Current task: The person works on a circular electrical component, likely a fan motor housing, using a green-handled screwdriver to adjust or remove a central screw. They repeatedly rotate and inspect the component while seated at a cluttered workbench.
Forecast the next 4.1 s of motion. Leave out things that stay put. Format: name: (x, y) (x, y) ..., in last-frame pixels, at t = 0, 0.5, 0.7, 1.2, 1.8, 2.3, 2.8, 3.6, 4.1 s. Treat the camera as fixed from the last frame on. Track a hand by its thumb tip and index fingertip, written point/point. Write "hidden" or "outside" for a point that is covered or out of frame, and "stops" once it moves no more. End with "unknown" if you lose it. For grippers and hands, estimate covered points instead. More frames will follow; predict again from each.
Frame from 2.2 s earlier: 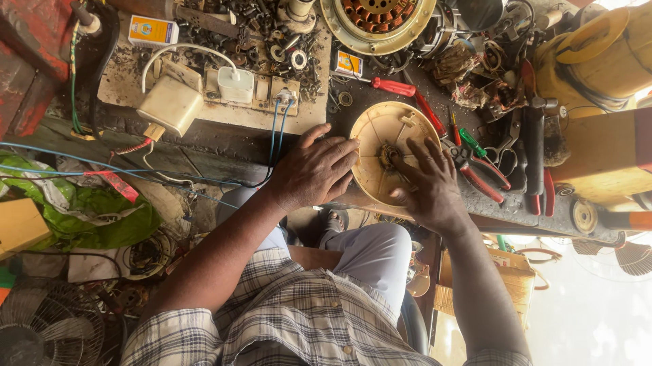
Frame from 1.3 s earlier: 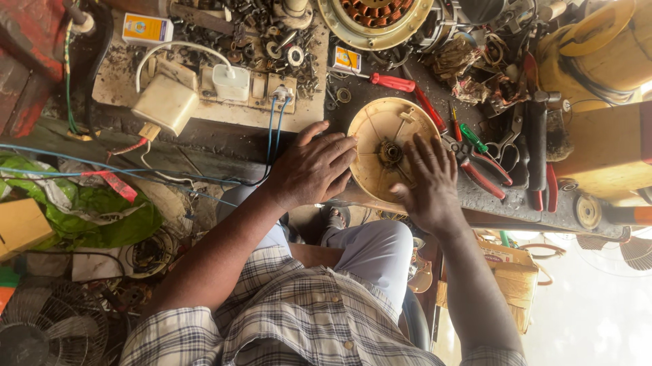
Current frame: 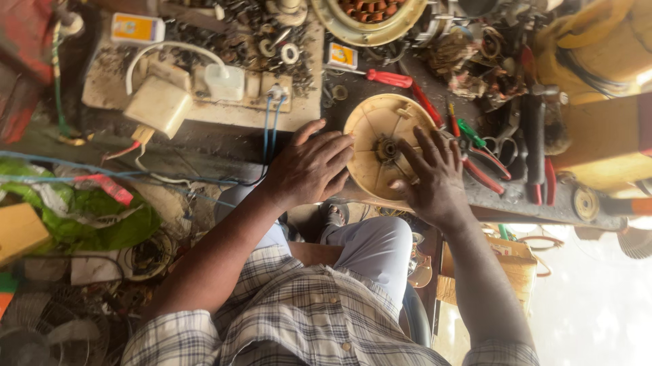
green-handled screwdriver: (469, 132) (469, 132) (469, 132) (469, 132) (469, 132) (469, 132) (469, 132) (447, 155) (442, 143)
right hand: (388, 183)/(397, 140) (383, 183)/(400, 153) (379, 175)/(402, 154) (358, 170)/(383, 143) (373, 180)/(380, 144) (366, 177)/(387, 129) (482, 128)/(479, 96) (432, 163)/(468, 129) (431, 151)/(461, 122)

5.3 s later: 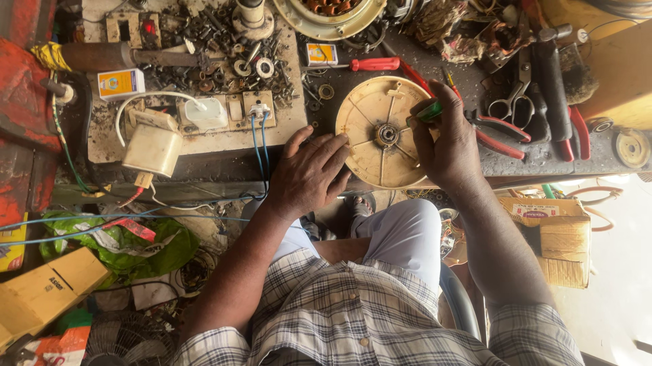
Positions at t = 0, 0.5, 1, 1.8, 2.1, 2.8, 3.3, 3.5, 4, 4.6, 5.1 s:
green-handled screwdriver: (428, 113) (434, 122) (436, 125) (433, 192) (411, 175) (423, 183) (433, 194) (413, 177) (423, 120) (433, 55) (433, 55)
left hand: (349, 172)/(345, 148) (397, 220)/(395, 197) (355, 173)/(356, 168) (397, 195)/(414, 178) (399, 177)/(407, 168) (423, 189)/(421, 182) (418, 200)/(410, 207) (411, 186)/(408, 193) (457, 83)/(453, 84) (313, 142)/(332, 126) (345, 160)/(347, 140)
right hand: (418, 121)/(435, 84) (417, 126)/(440, 104) (418, 126)/(443, 108) (427, 194)/(449, 191) (416, 189)/(451, 151) (438, 202)/(428, 168) (468, 217)/(450, 185) (496, 223)/(486, 184) (454, 231)/(469, 197) (400, 198)/(422, 157) (363, 180)/(399, 122)

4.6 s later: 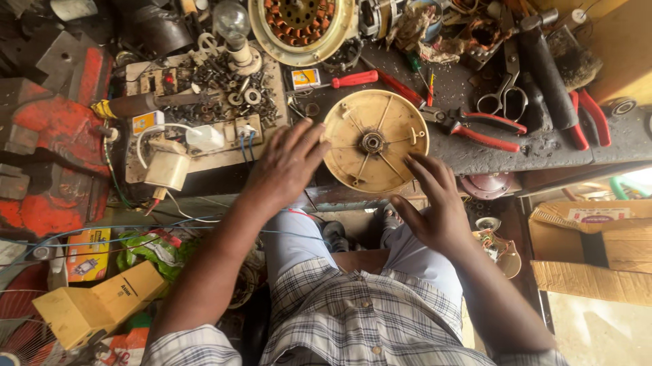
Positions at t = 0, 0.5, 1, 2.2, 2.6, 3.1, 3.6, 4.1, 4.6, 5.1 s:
cream round fan motor cover: (375, 140) (377, 137) (385, 136) (383, 140) (384, 139) (386, 140) (390, 139) (397, 152) (392, 153) (391, 154)
left hand: (310, 156)/(326, 139) (338, 170)/(339, 151) (343, 172)/(343, 152) (345, 173)/(345, 154) (344, 173)/(345, 155) (346, 171)/(345, 155) (343, 173)/(344, 152) (348, 170)/(348, 149) (358, 187)/(346, 153) (356, 187)/(346, 154)
right hand: (393, 202)/(411, 160) (361, 187)/(393, 129) (403, 179)/(400, 144) (390, 132)/(385, 127) (387, 142)/(382, 127) (418, 155)/(404, 129) (419, 163)/(401, 127) (423, 173)/(415, 144) (399, 198)/(413, 145) (397, 202)/(406, 153)

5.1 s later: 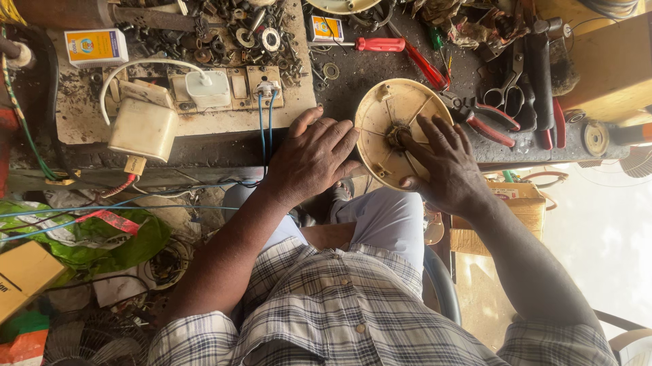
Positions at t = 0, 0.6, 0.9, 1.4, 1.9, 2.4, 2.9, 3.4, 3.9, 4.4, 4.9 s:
cream round fan motor cover: (403, 134) (404, 134) (403, 134) (403, 134) (403, 135) (403, 135) (402, 135) (402, 135) (399, 127) (398, 115) (399, 116)
left hand: (359, 165)/(353, 128) (362, 170)/(350, 126) (360, 169)/(348, 127) (357, 167)/(347, 126) (356, 168)/(346, 128) (357, 168)/(347, 127) (356, 168)/(347, 127) (352, 167)/(343, 128) (347, 153)/(338, 115) (251, 4)/outside outside
right hand: (400, 183)/(405, 133) (397, 185)/(399, 133) (398, 183)/(402, 126) (410, 186)/(406, 131) (406, 196)/(403, 144) (393, 179)/(391, 133) (407, 186)/(414, 132) (405, 191)/(405, 138) (409, 160)/(419, 117) (433, 138)/(441, 97) (429, 154)/(448, 110)

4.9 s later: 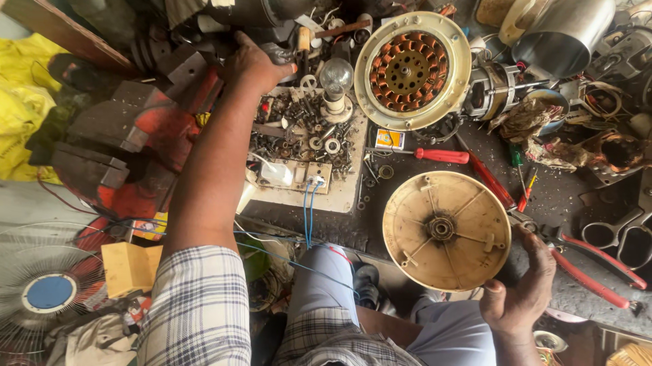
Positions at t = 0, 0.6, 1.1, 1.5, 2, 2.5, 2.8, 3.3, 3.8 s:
dark grease container: (271, 53) (307, 137) (372, 303) (353, 317) (338, 299) (343, 228) (268, 46) (284, 54) (297, 67)
dirty crumpled rag: (535, 132) (535, 132) (535, 132) (535, 132) (535, 132) (535, 132) (535, 132) (535, 132) (614, 123)
left hand: (300, 69)/(229, 20) (307, 175)/(283, 103) (357, 329)/(382, 253) (338, 345)/(380, 263) (337, 338)/(377, 247) (351, 264)/(360, 183) (288, 74)/outside (291, 80)/(269, 20) (354, 196)/(348, 135)
right hand: (490, 282)/(534, 238) (542, 316)/(562, 245) outside/(422, 287) outside/(439, 263) (434, 301)/(461, 253) (429, 322)/(456, 282) (476, 310)/(530, 272) (515, 158)/(585, 109) (644, 156)/outside

